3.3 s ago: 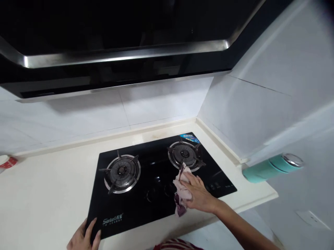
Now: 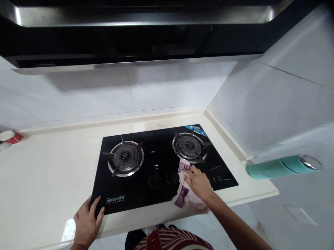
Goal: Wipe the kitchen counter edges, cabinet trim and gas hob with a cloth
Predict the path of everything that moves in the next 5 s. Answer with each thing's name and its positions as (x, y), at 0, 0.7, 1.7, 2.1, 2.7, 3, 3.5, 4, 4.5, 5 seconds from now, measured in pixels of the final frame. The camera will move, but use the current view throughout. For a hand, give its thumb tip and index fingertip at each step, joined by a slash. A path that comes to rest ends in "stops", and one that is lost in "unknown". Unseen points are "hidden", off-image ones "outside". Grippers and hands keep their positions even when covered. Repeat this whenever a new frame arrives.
pink cloth with purple pattern: (187, 189) (132, 207) (130, 193) (135, 191) (190, 184) (184, 191) (181, 185) (179, 175) (178, 171) (173, 164)
right hand: (186, 176)/(183, 172) (127, 202)/(127, 199) (147, 201)/(146, 192) (147, 211)/(145, 194) (204, 181)/(204, 170) (187, 175)/(185, 170) (166, 167)/(166, 170) (162, 172)/(159, 173) (169, 181)/(166, 180) (161, 162)/(158, 161)

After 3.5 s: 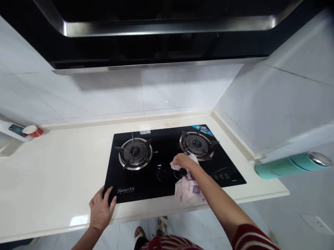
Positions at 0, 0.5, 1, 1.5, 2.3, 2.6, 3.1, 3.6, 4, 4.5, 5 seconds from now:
pink cloth with purple pattern: (188, 181) (187, 170) (185, 167) (180, 160) (205, 186) (182, 202) (170, 197) (171, 196) (194, 196) (235, 190) (198, 197)
right hand: (174, 163)/(173, 166) (170, 167)/(167, 168) (176, 176)/(173, 175) (168, 158)/(166, 158) (205, 173)/(207, 169) (181, 188)/(180, 185) (168, 183)/(166, 181) (164, 183)/(166, 170) (195, 191)/(191, 175) (244, 177)/(248, 175) (207, 187)/(213, 186)

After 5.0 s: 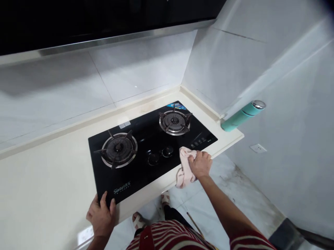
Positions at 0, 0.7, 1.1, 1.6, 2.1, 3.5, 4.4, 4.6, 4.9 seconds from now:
pink cloth with purple pattern: (187, 167) (121, 209) (138, 131) (142, 145) (144, 154) (137, 187) (141, 188) (146, 181) (145, 181)
left hand: (110, 199)/(104, 193) (80, 211)/(81, 202) stops
right hand: (191, 156)/(196, 153) (130, 178)/(136, 172) (142, 133)/(150, 126) unknown

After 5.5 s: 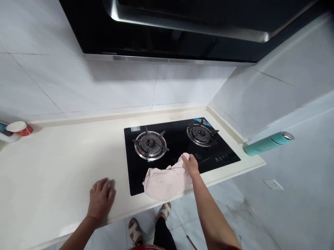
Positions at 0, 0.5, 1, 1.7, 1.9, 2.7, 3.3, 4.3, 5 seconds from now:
pink cloth with purple pattern: (168, 178) (168, 181) (182, 176) (182, 175) (181, 176) (183, 177) (164, 190) (212, 159) (157, 179)
right hand: (182, 155)/(185, 157) (194, 164)/(194, 165) (200, 151)/(199, 151) (199, 151)/(196, 151) (197, 152)/(195, 151) (192, 165)/(194, 160) (179, 180)/(177, 181) (207, 154)/(203, 152) (150, 181)/(148, 176)

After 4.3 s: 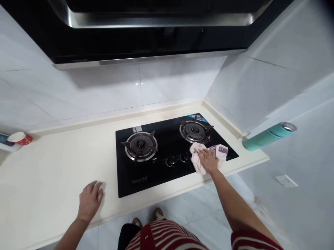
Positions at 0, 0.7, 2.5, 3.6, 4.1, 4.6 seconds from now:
pink cloth with purple pattern: (206, 157) (146, 180) (124, 187) stops
right hand: (200, 152)/(197, 150) (139, 183)/(138, 177) (135, 180)/(134, 173) (135, 180)/(134, 174) (135, 181)/(134, 174) (131, 182)/(133, 176)

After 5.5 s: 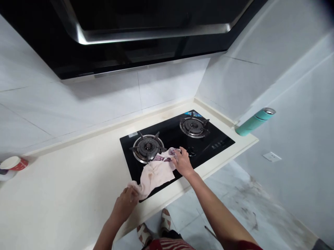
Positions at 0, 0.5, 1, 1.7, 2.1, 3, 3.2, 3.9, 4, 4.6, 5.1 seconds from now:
pink cloth with purple pattern: (154, 173) (154, 181) (135, 204) (138, 189) (140, 183) (135, 182) (135, 183) (208, 163) (207, 162) (144, 205) (139, 210)
left hand: (136, 195)/(135, 192) (144, 186)/(141, 175) (118, 205)/(112, 209) (142, 191)/(144, 172) (122, 192)/(123, 182) (111, 196)/(110, 187) (111, 196)/(110, 187) (111, 194)/(109, 187) (111, 194)/(109, 187) (120, 208)/(120, 195) (154, 227)/(155, 203)
right hand: (173, 156)/(173, 150) (156, 180)/(158, 167) (141, 194)/(144, 193) (158, 175)/(156, 171) (149, 186)/(150, 176) (125, 182)/(128, 170) (128, 186)/(129, 174) (212, 161)/(215, 153) (208, 161)/(212, 155) (140, 212)/(140, 198) (186, 219)/(185, 214)

